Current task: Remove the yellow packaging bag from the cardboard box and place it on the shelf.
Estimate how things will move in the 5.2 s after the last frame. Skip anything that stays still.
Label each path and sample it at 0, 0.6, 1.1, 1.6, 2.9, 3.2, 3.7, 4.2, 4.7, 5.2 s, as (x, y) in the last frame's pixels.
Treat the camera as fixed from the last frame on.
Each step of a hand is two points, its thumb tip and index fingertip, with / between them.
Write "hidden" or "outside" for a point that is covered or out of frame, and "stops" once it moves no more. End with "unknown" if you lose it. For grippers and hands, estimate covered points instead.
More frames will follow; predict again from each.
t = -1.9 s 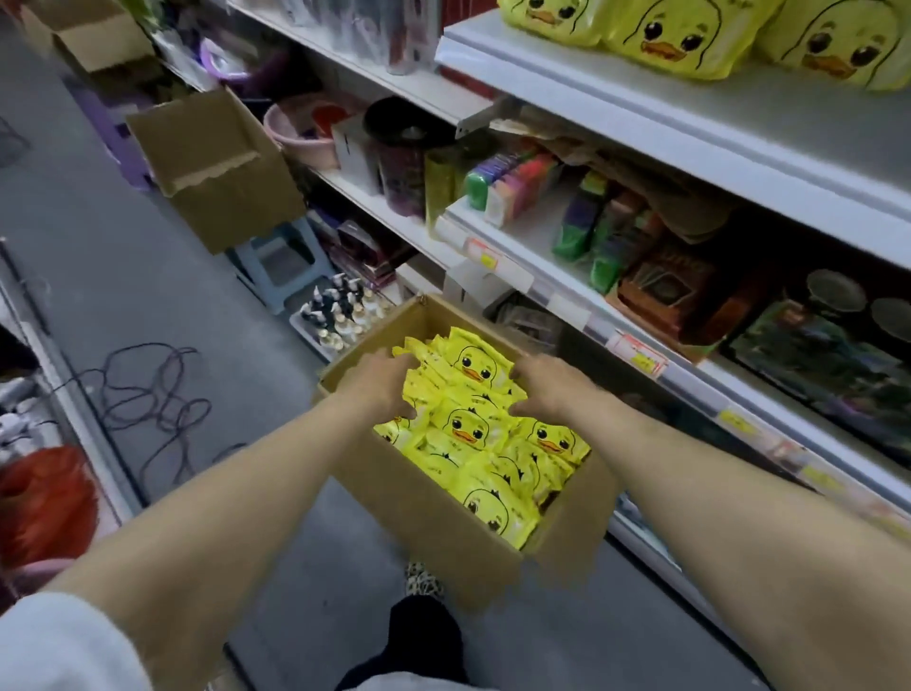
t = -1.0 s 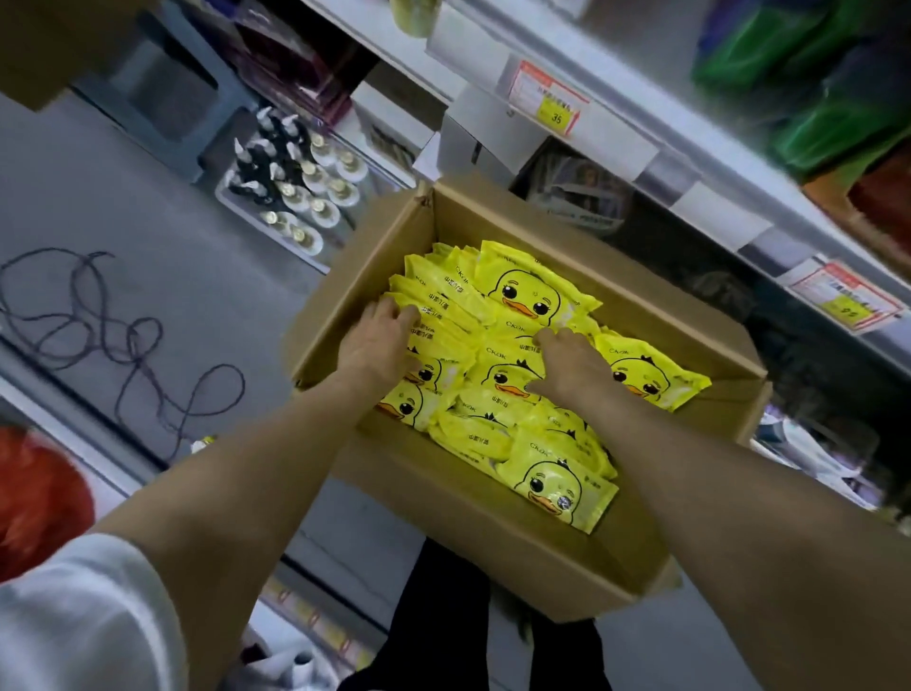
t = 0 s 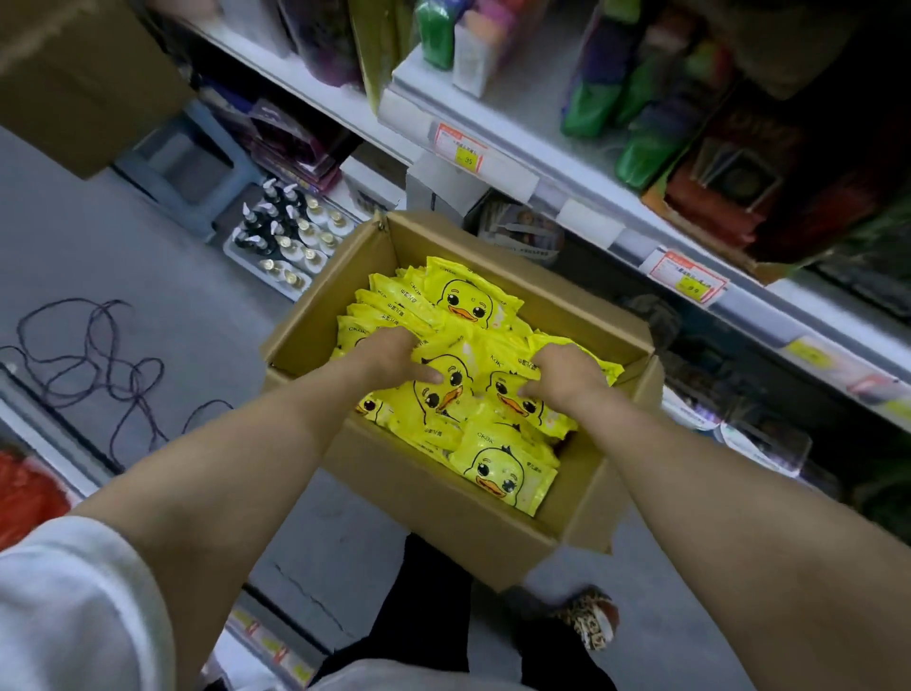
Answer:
yellow duck wipes pack: (438, 388) (751, 424) outside outside outside outside stops
yellow duck wipes pack: (524, 399) outside outside outside outside outside outside outside outside outside
left hand: (444, 379)/(408, 364) (753, 457)/(711, 358) outside outside outside outside outside outside outside outside
right hand: (516, 390)/(537, 375) outside unknown

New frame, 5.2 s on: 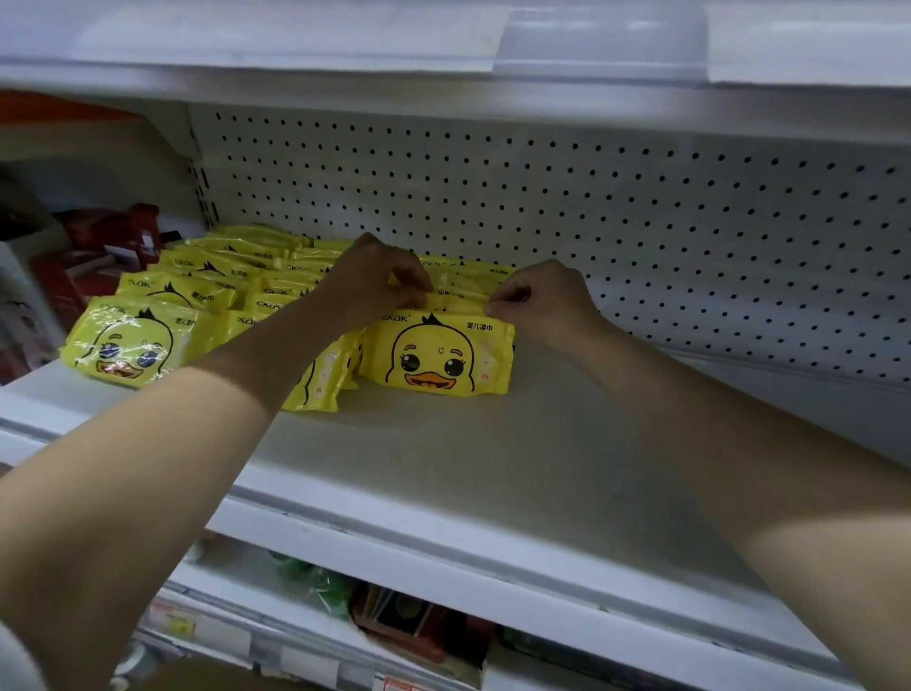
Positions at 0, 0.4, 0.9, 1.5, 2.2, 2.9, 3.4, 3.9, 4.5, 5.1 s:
left hand: (426, 302)/(431, 292) (420, 283)/(421, 286) (443, 328)/(442, 271) outside/(417, 537) outside outside outside outside outside outside
right hand: (486, 306)/(489, 304) (498, 303)/(503, 308) (545, 330)/(543, 281) (639, 662)/(583, 534) outside outside outside outside outside outside

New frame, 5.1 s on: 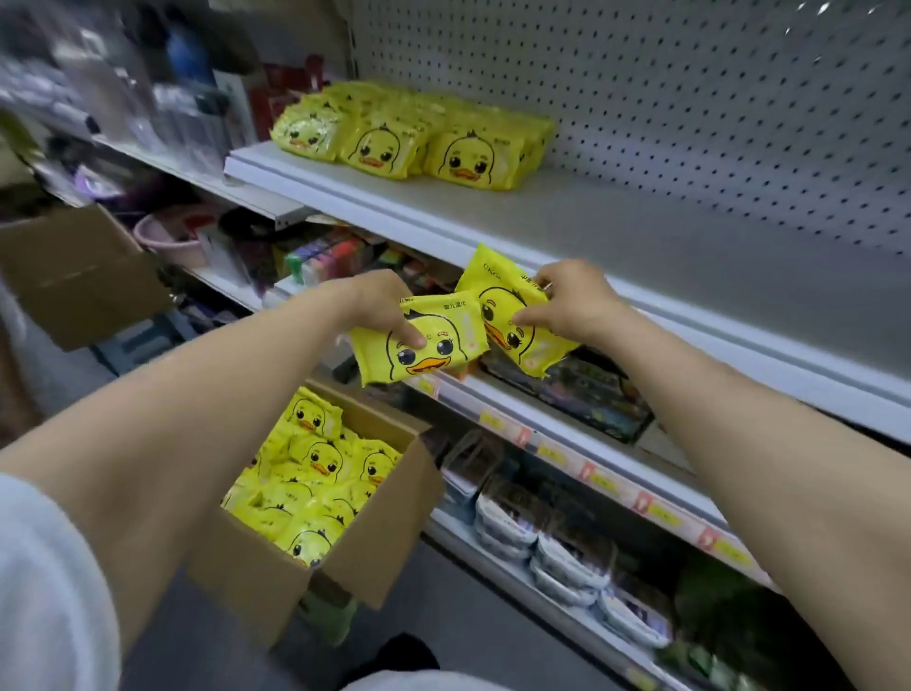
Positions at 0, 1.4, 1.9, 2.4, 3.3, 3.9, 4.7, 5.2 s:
yellow duck wipes pack: (423, 339) (466, 174) (468, 170) (471, 165) (471, 165) (471, 165) hidden hidden
yellow duck wipes pack: (512, 313) (579, 185) (576, 185) (557, 191) (485, 200) (453, 171) stops
left hand: (421, 349)/(403, 333) (471, 176)/(485, 150) unknown
right hand: (509, 322)/(535, 306) (579, 176)/(586, 153) (578, 176)/(585, 158) (566, 180)/(585, 157) (519, 168)/(523, 171) (514, 160)/(513, 144) (442, 292)/(419, 244) (365, 398)/(343, 367)

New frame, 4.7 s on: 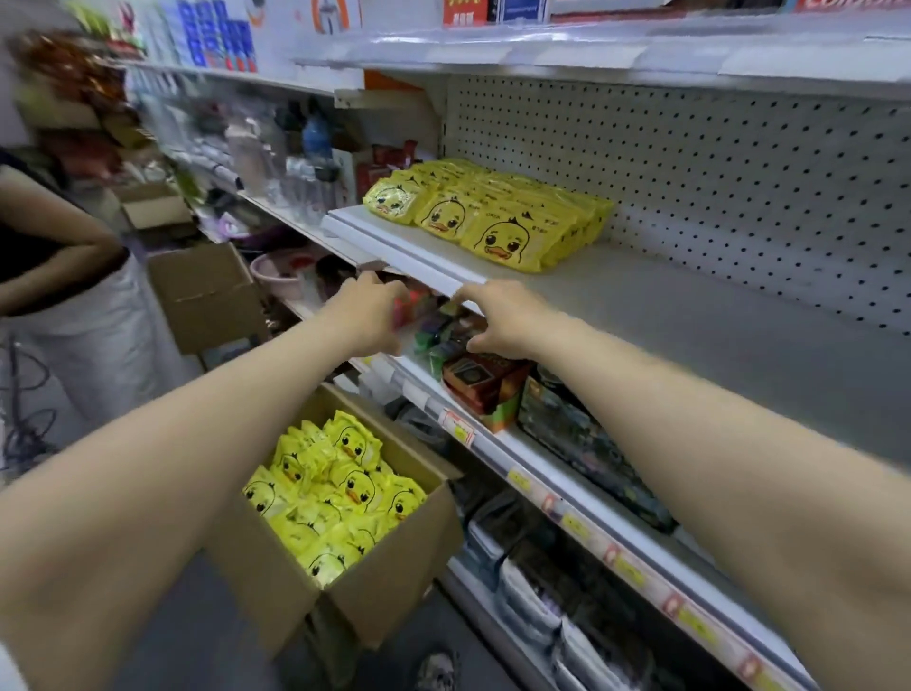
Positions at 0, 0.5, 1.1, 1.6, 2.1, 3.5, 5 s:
yellow duck wipes pack: hidden hidden (285, 436) (285, 436) (285, 436) (347, 445) (647, 230)
yellow duck wipes pack: (327, 567) (327, 567) (327, 567) (327, 567) (324, 567) (381, 491) (735, 286)
left hand: (402, 353)/(402, 297) (326, 450)/(329, 405) (292, 471)/(297, 447) (297, 523)/(303, 510) (300, 490)/(304, 470) (339, 423)/(324, 445) (642, 227)/(636, 212)
right hand: (468, 345)/(455, 301) (390, 433)/(377, 402) (353, 464)/(357, 447) (335, 541)/(354, 533) (323, 563)/(341, 548) (368, 486)/(391, 483) (729, 289)/(746, 286)

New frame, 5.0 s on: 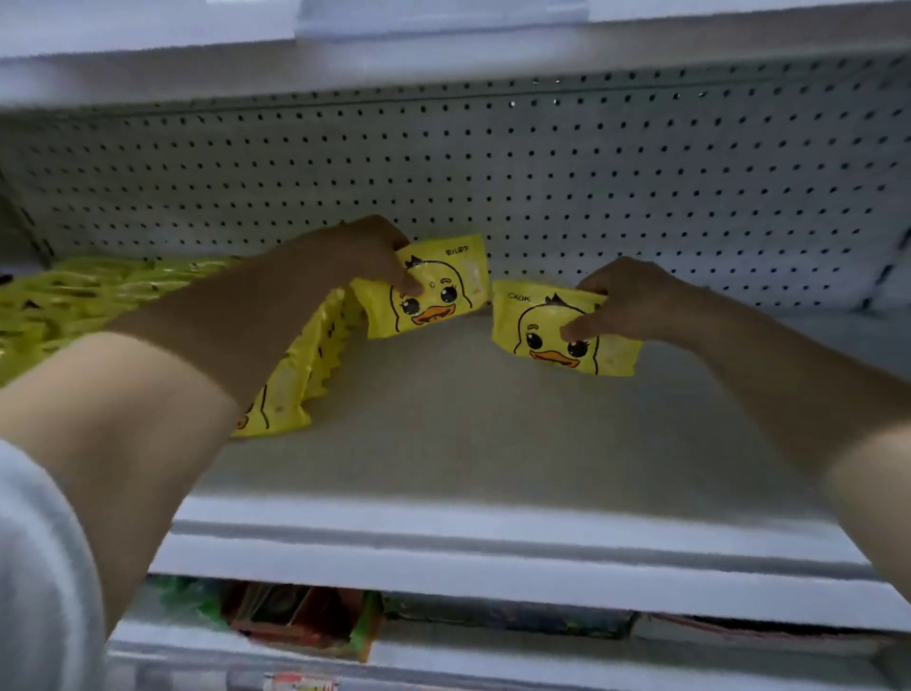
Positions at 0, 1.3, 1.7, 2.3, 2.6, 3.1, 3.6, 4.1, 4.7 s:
yellow duck wipes pack: (424, 288) (427, 263) (414, 260) (414, 260) hidden hidden hidden hidden hidden
yellow duck wipes pack: (562, 331) (432, 319) (411, 307) (412, 299) stops
left hand: (421, 291)/(400, 269) (408, 320)/(411, 267) (387, 308)/(380, 256) (396, 297)/(381, 237) (395, 303)/(376, 230) (348, 395)/(300, 291) outside/(61, 572) outside outside
right hand: (562, 340)/(571, 325) (433, 324)/(434, 276) (438, 306)/(439, 263) (448, 294)/(454, 252) (452, 294)/(443, 238) (451, 355)/(413, 278) (258, 634)/(196, 505) outside outside

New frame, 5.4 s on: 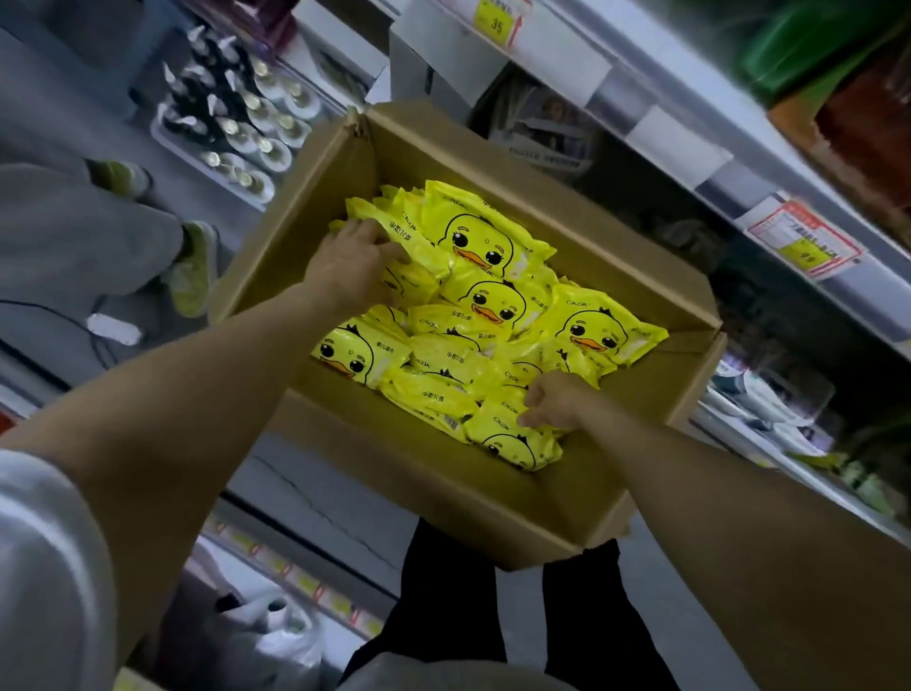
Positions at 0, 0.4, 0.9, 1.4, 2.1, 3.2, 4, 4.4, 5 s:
yellow duck wipes pack: (401, 281) (401, 281) (403, 291) (406, 314) (756, 427) hidden hidden hidden hidden
yellow duck wipes pack: (512, 435) (513, 433) (511, 431) (512, 440) (687, 424) hidden hidden hidden hidden
left hand: (398, 305)/(407, 256) (370, 285)/(398, 253) (381, 290)/(376, 272) (399, 264)/(385, 282) (726, 435)/(683, 341) unknown
right hand: (517, 419)/(534, 410) (514, 434)/(532, 424) (497, 415)/(511, 416) (494, 451)/(525, 404) (687, 483)/(679, 406) unknown

